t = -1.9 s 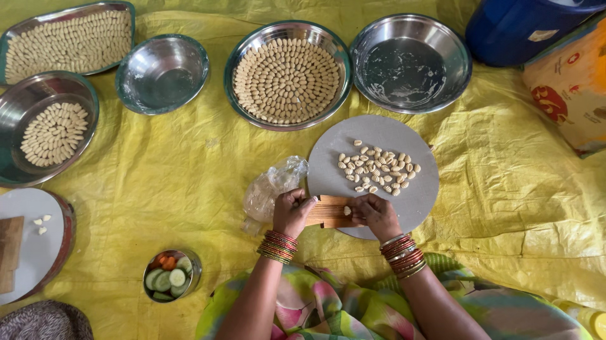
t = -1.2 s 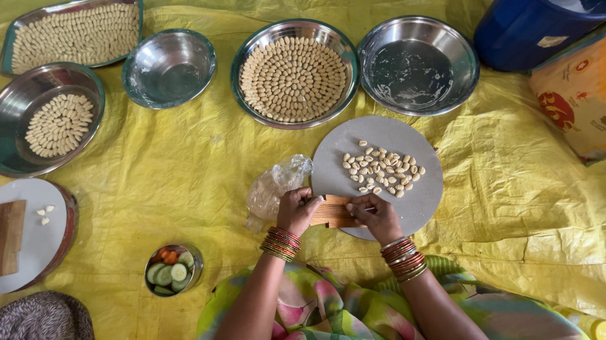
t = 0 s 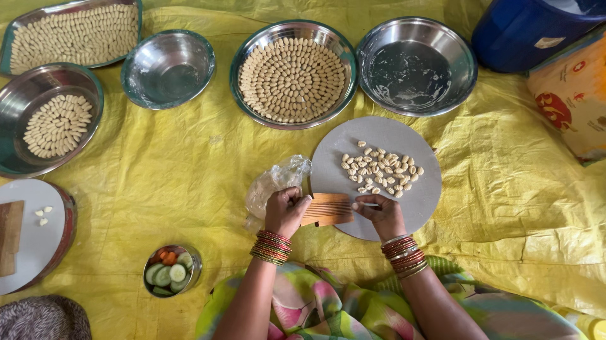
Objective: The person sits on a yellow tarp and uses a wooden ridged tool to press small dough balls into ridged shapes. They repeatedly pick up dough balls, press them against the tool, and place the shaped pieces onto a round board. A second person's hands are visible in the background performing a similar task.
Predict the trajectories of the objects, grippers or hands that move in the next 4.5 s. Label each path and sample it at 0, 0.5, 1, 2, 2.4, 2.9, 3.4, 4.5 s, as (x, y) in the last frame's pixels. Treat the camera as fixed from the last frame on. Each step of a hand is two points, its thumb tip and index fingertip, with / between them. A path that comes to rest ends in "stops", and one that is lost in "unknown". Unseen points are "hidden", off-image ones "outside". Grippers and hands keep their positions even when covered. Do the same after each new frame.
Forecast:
ridged wooden board: (324, 209) (329, 215) (328, 213) (328, 211) (328, 212) (329, 213) (328, 213) (344, 211)
small dough piece: (355, 206) (362, 200) (356, 204) (341, 213) (344, 212) (347, 212) (351, 211) hidden
left hand: (307, 196)/(294, 209) (309, 205)/(296, 216) (310, 202)/(297, 215) (313, 205)/(302, 214) (311, 207)/(304, 212) (309, 207)/(297, 214) (307, 207)/(299, 212) (312, 209)/(296, 204)
right hand: (357, 207)/(358, 202) (363, 200)/(359, 201) (356, 203)/(353, 202) (344, 213)/(345, 209) (348, 212)/(348, 208) (352, 211)/(353, 207) (358, 211)/(354, 208) (376, 198)/(373, 182)

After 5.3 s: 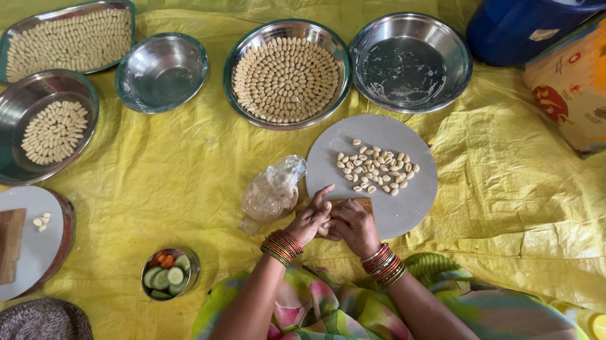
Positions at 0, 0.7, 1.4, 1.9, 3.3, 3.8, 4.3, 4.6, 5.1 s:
ridged wooden board: (341, 207) (341, 207) (341, 207) (341, 207) (327, 215) (325, 215) (323, 216) stops
small dough piece: hidden hidden (359, 189) (364, 194) (349, 205) (345, 208) (344, 208) (335, 215) (338, 215)
left hand: (330, 203)/(335, 187) (335, 206)/(331, 188) (305, 202)/(308, 204) (298, 207)/(292, 201) (315, 206)/(312, 209) (317, 206)/(315, 206) (318, 206)/(309, 212) stops
right hand: (330, 224)/(330, 212) (349, 210)/(344, 205) (371, 194)/(364, 187) (366, 194)/(365, 189) (350, 207)/(347, 203) (348, 210)/(343, 204) (347, 210)/(342, 203) (339, 216)/(336, 209) (344, 216)/(342, 209)

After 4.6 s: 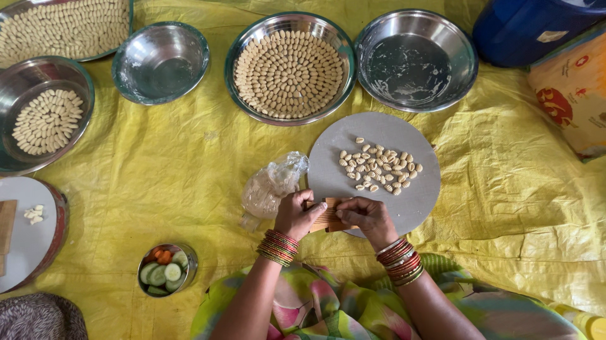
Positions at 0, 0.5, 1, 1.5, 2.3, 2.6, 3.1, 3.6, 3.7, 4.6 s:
ridged wooden board: (330, 214) (332, 215) (333, 215) (333, 216) (335, 216) (336, 217) (358, 220) stops
left hand: (325, 204)/(313, 210) (323, 205)/(311, 210) (322, 206)/(308, 212) (321, 206)/(306, 212) (319, 205)/(308, 211) (319, 205)/(309, 210) (309, 213)/(294, 208) (323, 196)/(333, 187) (324, 196)/(335, 184) (337, 206)/(332, 192)
right hand: (343, 214)/(339, 208) (348, 214)/(345, 208) (353, 212)/(351, 207) (358, 209)/(358, 207) (353, 211)/(353, 207) (349, 214)/(351, 209) (383, 188)/(379, 177) (325, 228)/(326, 204) (326, 226)/(324, 206) (332, 218)/(336, 211)

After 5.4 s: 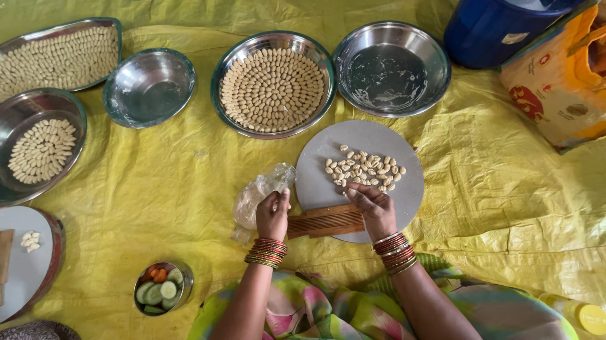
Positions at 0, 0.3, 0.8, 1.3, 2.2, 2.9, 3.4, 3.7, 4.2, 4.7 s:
ridged wooden board: (326, 221) (326, 221) (326, 221) (319, 222) (288, 205) (283, 199) (291, 203) (296, 204) (307, 205) (304, 203)
small dough piece: (349, 192) (353, 195) (354, 199) (349, 197) (324, 216) (322, 219) (326, 218) (328, 217) stops
left hand: (286, 191)/(288, 205) (293, 203)/(287, 208) (290, 210)/(282, 212) (301, 219)/(285, 221) (305, 203)/(299, 215) (310, 205)/(307, 213) (309, 205)/(296, 219) (307, 205)/(297, 220) (306, 206)/(296, 219) (301, 203)/(296, 214)
right hand: (358, 194)/(353, 189) (354, 195)/(350, 194) (351, 198)/(343, 194) (351, 198)/(346, 197) (328, 216)/(324, 210) (324, 219)/(323, 211) (332, 217)/(330, 210) (334, 216)/(332, 211) (339, 214)/(340, 213) (343, 209)/(337, 206)

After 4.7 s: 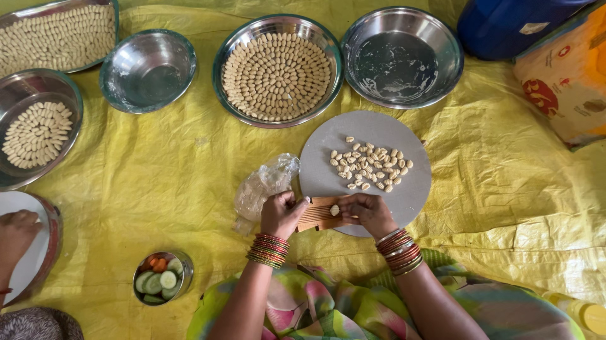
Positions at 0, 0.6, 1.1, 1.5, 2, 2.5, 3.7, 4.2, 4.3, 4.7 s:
ridged wooden board: (321, 213) (322, 218) (336, 218) (336, 218) (336, 218) (336, 218) (336, 218) (325, 225) stops
small dough piece: hidden hidden hidden hidden hidden (330, 205) (351, 195) (349, 196) (351, 195) (355, 189)
left hand: (305, 199)/(299, 210) (304, 202)/(288, 212) (298, 204)/(290, 206) (316, 194)/(331, 200) (329, 199)/(340, 198) (327, 210)/(327, 190) (293, 209)/(279, 205) (306, 215)/(284, 207) (306, 215)/(284, 211) (310, 207)/(295, 205)
right hand: (348, 205)/(341, 202) (346, 209)/(345, 205) (364, 189)/(368, 168) (320, 227)/(320, 204) (333, 215)/(331, 209) (335, 208)/(335, 203) (354, 193)/(353, 191) (349, 197)/(349, 191) (351, 195)/(350, 191) (356, 190)/(347, 195)

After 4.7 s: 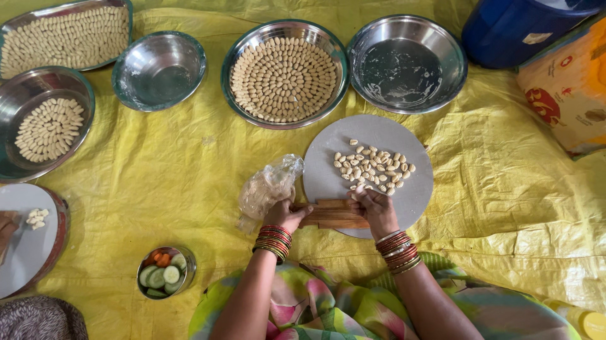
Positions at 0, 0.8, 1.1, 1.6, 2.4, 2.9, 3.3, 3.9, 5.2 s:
ridged wooden board: (333, 213) (317, 198) (319, 192) (317, 193) (328, 199) (333, 200) (337, 202) (338, 201) (339, 194)
small dough piece: (359, 190) (339, 208) (335, 210) (333, 213) (340, 211) (344, 211) (347, 210) (343, 210) (339, 206)
left hand: (314, 207)/(299, 204) (320, 203)/(310, 209) (321, 201)/(309, 210) (322, 202)/(311, 210) (320, 201)/(311, 208) (320, 201)/(310, 207) (319, 200)/(311, 208) (314, 198)/(305, 207) (311, 197)/(298, 205)
right hand: (360, 191)/(351, 195) (345, 208)/(338, 203) (338, 212)/(334, 206) (336, 213)/(335, 207) (346, 211)/(343, 206) (351, 210)/(348, 205) (354, 210)/(352, 207) (358, 211)/(353, 209) (341, 207)/(342, 207)

